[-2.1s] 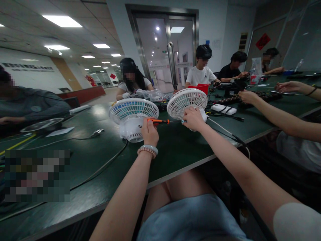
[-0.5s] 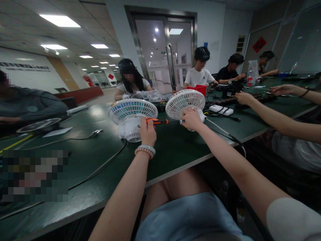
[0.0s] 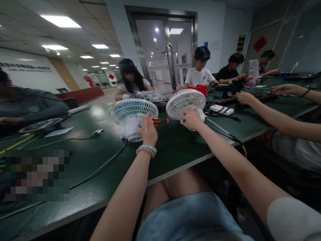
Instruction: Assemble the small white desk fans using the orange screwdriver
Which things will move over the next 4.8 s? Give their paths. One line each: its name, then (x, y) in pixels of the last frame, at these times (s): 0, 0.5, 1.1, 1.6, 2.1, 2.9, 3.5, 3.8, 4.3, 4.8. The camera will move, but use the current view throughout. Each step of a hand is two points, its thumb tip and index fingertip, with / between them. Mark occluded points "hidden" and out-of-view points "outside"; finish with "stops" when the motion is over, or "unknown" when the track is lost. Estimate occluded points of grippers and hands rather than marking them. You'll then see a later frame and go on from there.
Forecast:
orange screwdriver: (159, 121) (159, 120) (159, 119) (159, 120) (159, 121) (160, 123) (166, 130) stops
left hand: (150, 119)/(151, 114) (151, 119)/(149, 113) (152, 119)/(151, 116) (153, 119)/(151, 117) (155, 118)/(152, 119) (154, 122)/(158, 123) (166, 130)/(161, 140) (166, 130)/(162, 139) (166, 132)/(164, 135) (166, 132)/(161, 133)

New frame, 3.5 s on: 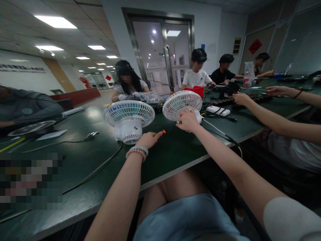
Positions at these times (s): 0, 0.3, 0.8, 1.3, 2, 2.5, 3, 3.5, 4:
orange screwdriver: (162, 133) (163, 131) (163, 132) (162, 132) (156, 134) (158, 133) (160, 131) (158, 135) (157, 140)
left hand: (163, 132)/(157, 142) (163, 133)/(158, 141) (163, 134)/(161, 138) (163, 134)/(158, 135) (158, 135)/(155, 137) (159, 136)/(160, 133) (160, 135)/(161, 132) (165, 132)/(165, 125) (176, 132)/(175, 122)
right hand: (177, 124)/(180, 123) (176, 124)/(179, 123) (177, 124)/(180, 123) (177, 123)/(179, 122) (177, 122)/(179, 122) (176, 123)/(180, 122) (176, 124)/(180, 122) (177, 115)/(181, 119) (195, 109)/(195, 112)

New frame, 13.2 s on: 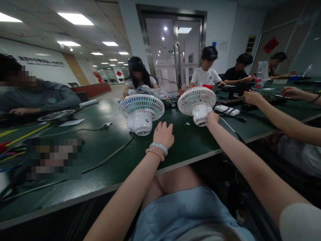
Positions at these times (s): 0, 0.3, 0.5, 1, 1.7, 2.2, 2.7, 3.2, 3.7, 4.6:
white desk fan with blue blades: (141, 113) (141, 113) (142, 114) (143, 114) (151, 117) stops
small teal plastic part: hidden (159, 129) (159, 129) hidden hidden hidden hidden hidden hidden (164, 124)
left hand: (171, 133)/(173, 124) (151, 127)/(145, 112) (148, 125)/(130, 113) (150, 129)/(128, 118) (157, 134)/(135, 120) (159, 133)/(137, 120) (155, 117)/(144, 104) (147, 123)/(149, 118) (158, 127)/(159, 124) (157, 127)/(158, 124)

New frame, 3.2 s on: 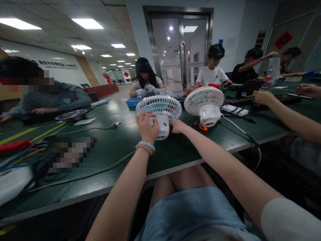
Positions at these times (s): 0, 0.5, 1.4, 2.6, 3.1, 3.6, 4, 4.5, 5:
left hand: (155, 122)/(156, 117) (165, 126)/(165, 123) (164, 126)/(165, 123) (166, 126)/(165, 123) (166, 128)/(168, 118) (167, 127)/(168, 120) stops
right hand: (172, 132)/(170, 131) (172, 130)/(171, 128) (169, 125)/(171, 125) (170, 126)/(168, 124) (170, 125)/(169, 126) (166, 123)/(169, 125) stops

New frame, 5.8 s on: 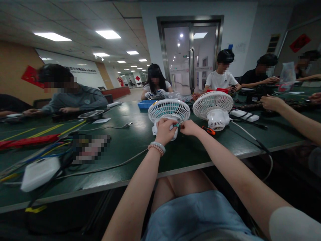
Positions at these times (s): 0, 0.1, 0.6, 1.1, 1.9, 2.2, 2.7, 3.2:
right hand: (182, 130)/(182, 131) (182, 132)/(182, 132) (183, 138)/(181, 136) (183, 136)/(181, 137) (181, 132)/(180, 133) (180, 126)/(178, 126) (180, 121)/(179, 122) (179, 125)/(179, 125)

